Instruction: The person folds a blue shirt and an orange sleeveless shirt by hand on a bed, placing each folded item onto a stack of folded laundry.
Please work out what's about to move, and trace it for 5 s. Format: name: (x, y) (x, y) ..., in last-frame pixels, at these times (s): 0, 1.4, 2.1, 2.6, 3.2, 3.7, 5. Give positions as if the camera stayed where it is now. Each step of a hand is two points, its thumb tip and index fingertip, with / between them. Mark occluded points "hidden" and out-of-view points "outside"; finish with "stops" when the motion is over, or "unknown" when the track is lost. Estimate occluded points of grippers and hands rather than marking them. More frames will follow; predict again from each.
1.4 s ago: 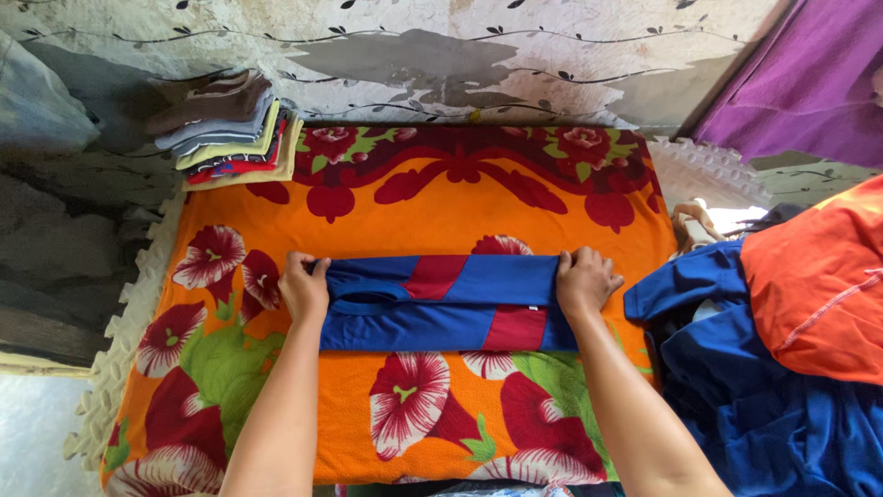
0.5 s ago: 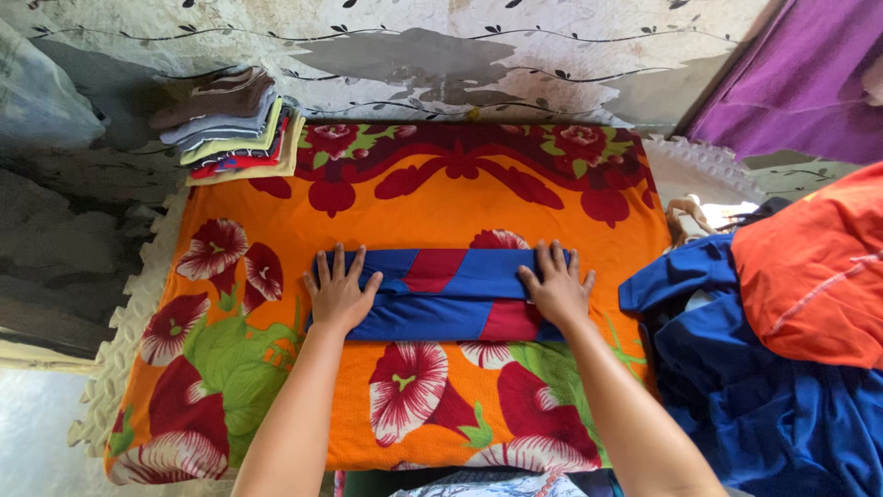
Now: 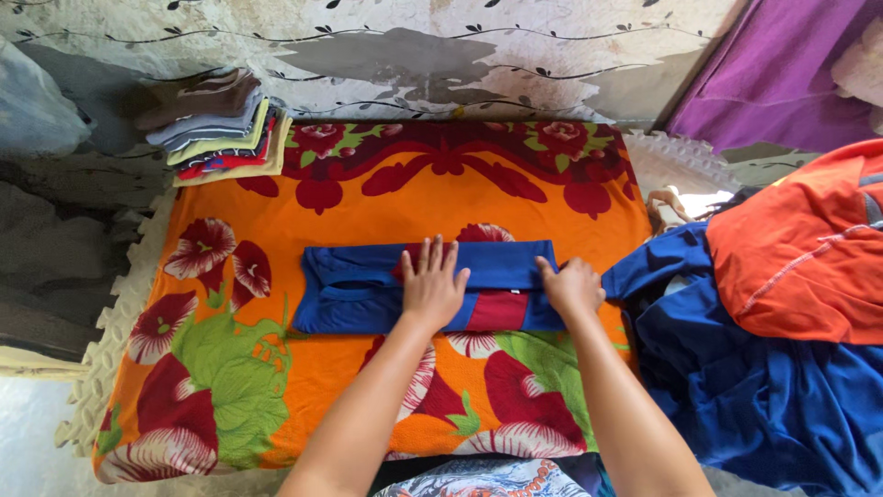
blue shirt with red stripe: (430, 287) (425, 286) (392, 288) (397, 290) (396, 289) (396, 290) (418, 287)
left hand: (466, 271)/(451, 240) (473, 280)/(460, 237) (388, 265)/(399, 279) (403, 282)/(395, 266) (417, 282)/(410, 251) (420, 284)/(412, 253) (441, 288)/(432, 261)
right hand: (540, 261)/(566, 269) (532, 250)/(523, 235) (407, 271)/(420, 249) (439, 275)/(444, 251) (430, 286)/(442, 253) (431, 298)/(448, 260) (488, 264)/(497, 262)

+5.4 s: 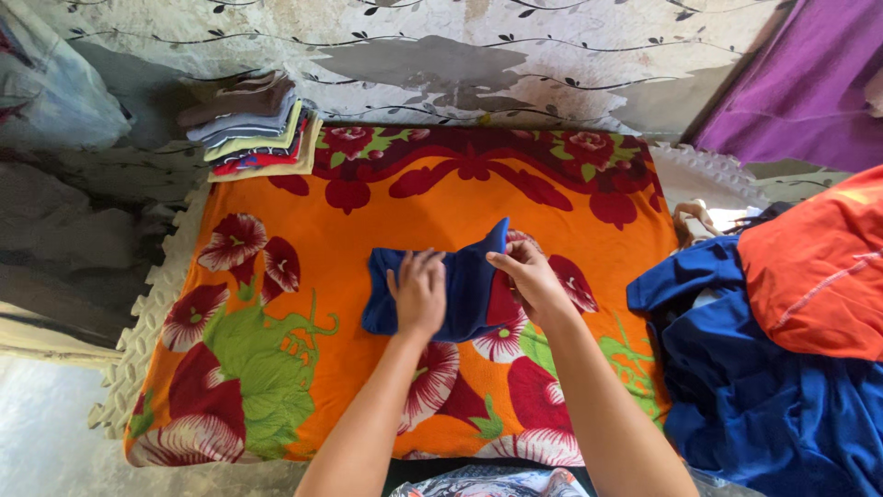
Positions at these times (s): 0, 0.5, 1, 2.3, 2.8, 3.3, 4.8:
blue shirt with red stripe: (447, 290) (415, 297) (406, 291) (411, 295) (410, 295) (408, 292) (444, 300)
left hand: (439, 265)/(440, 257) (371, 259)/(386, 268) (382, 273)/(384, 276) (402, 283)/(394, 254) (400, 284)/(391, 254) (397, 282)/(386, 272) (387, 278)/(420, 274)
right hand: (491, 254)/(503, 253) (410, 264)/(429, 258) (421, 275)/(426, 261) (413, 300)/(416, 263) (426, 290)/(448, 258) (414, 292)/(427, 291) (478, 291)/(476, 278)

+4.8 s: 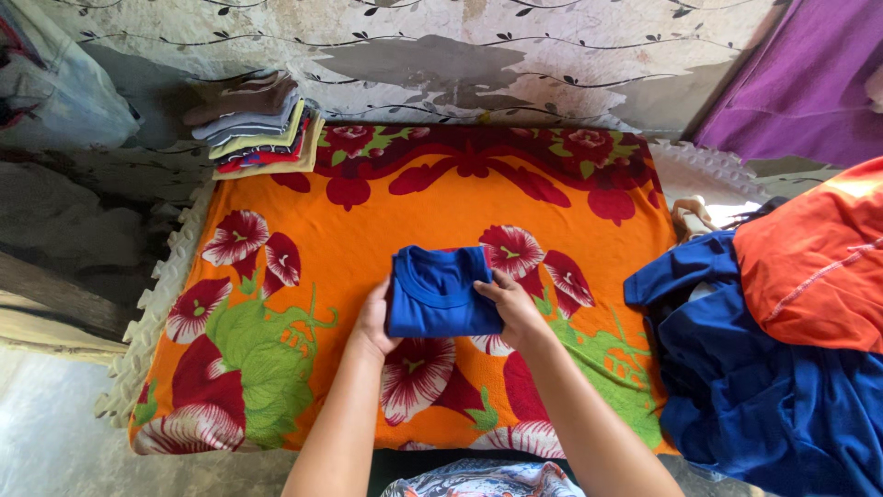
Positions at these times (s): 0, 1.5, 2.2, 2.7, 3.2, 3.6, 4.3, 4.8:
blue shirt with red stripe: (443, 291) (432, 294) (444, 295) (444, 292) (375, 253) (298, 165) (247, 67) (250, 82)
left hand: (387, 269)/(421, 266) (411, 261)/(400, 259) (409, 306)/(391, 308) (409, 297)/(400, 292) (345, 270)/(350, 260) (275, 192)/(283, 182) (226, 100)/(224, 78) (235, 118)/(198, 118)
right hand: (477, 283)/(475, 270) (445, 291)/(462, 259) (485, 300)/(500, 305) (482, 293)/(495, 285) (419, 269)/(415, 249) (359, 185)/(347, 174) (301, 100)/(298, 84) (298, 120)/(298, 102)

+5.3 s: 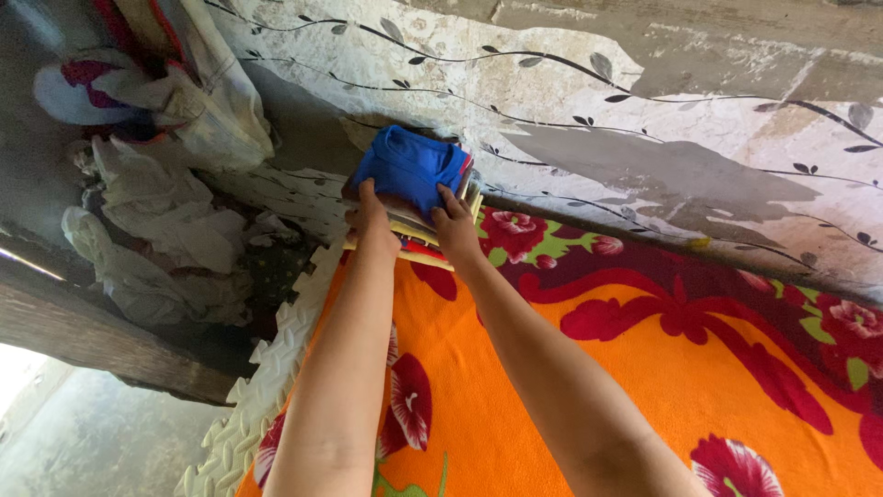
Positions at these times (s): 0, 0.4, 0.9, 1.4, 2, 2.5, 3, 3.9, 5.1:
left hand: (367, 180)/(351, 218) (363, 181)/(348, 200) (356, 184)/(352, 206) (376, 214)/(338, 217) (514, 336)/(492, 307) (648, 479)/(630, 410) outside outside outside
right hand: (436, 209)/(440, 185) (427, 209)/(434, 184) (420, 194)/(430, 175) (437, 234)/(464, 189) (540, 330)/(539, 312) (678, 460)/(671, 432) outside outside outside

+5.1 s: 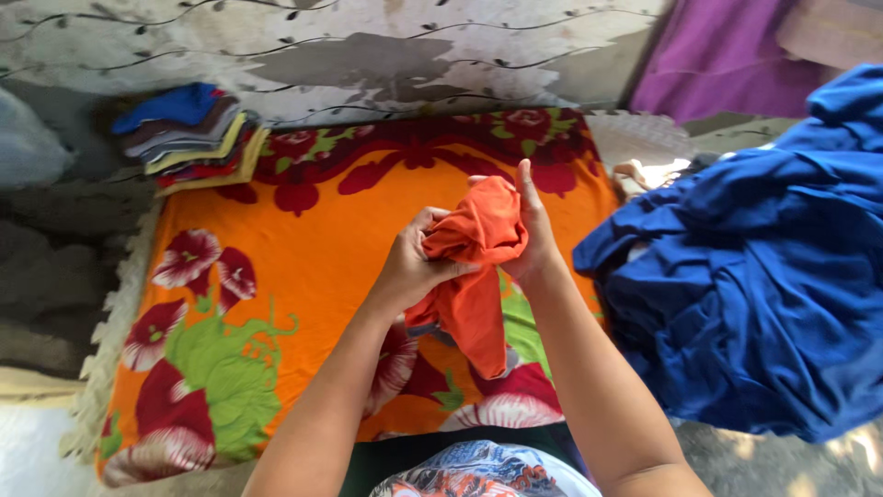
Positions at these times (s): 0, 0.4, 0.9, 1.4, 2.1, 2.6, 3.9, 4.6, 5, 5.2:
orange sleeveless shirt with gray trim: (473, 262) (414, 291) (411, 303) (410, 311) (414, 292) (415, 287) (421, 318) (386, 237) (393, 245) (391, 249)
left hand: (475, 263)/(461, 225) (413, 276)/(366, 217) (391, 295)/(367, 273) (380, 279)/(379, 276) (329, 263)/(339, 267) (404, 251)/(387, 218) (412, 299)/(398, 291) (376, 257)/(364, 237) (388, 292)/(367, 257) (348, 266)/(339, 249)
right hand: (530, 164)/(479, 182) (447, 217)/(457, 203) (418, 275)/(419, 260) (405, 280)/(412, 268) (496, 217)/(472, 213) (464, 216)/(429, 221) (443, 288)/(451, 279) (414, 270)/(422, 252) (424, 284)/(419, 262) (436, 246)/(430, 238)

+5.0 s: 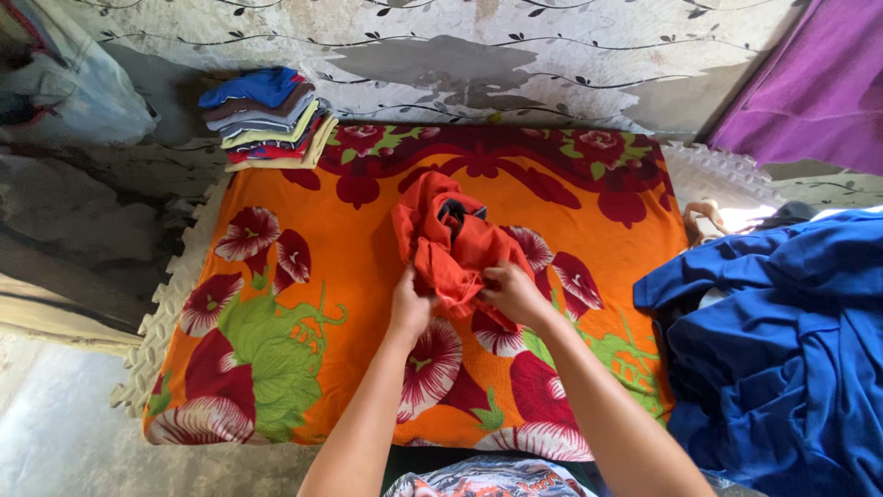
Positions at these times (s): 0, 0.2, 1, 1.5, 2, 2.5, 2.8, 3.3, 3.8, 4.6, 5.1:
orange sleeveless shirt with gray trim: (455, 246) (454, 250) (439, 265) (451, 279) (445, 278) (461, 278) (453, 293) (432, 306) (472, 270) (463, 279) (451, 282)
left hand: (443, 292)/(424, 254) (407, 261)/(399, 242) (418, 288)/(415, 259) (398, 250)/(397, 247) (388, 223)/(392, 231) (388, 230)/(379, 225) (447, 283)/(450, 276) (452, 279)/(460, 275) (399, 245)/(414, 247) (338, 258)/(328, 244) (414, 299)/(392, 297)
right hand: (480, 289)/(478, 266) (499, 253)/(492, 243) (446, 317)/(447, 247) (510, 243)/(494, 232) (500, 279)/(488, 272) (508, 237)/(486, 230) (473, 282)/(458, 262) (460, 324)/(430, 288) (525, 257)/(520, 216) (620, 230)/(608, 231) (550, 294)/(561, 314)

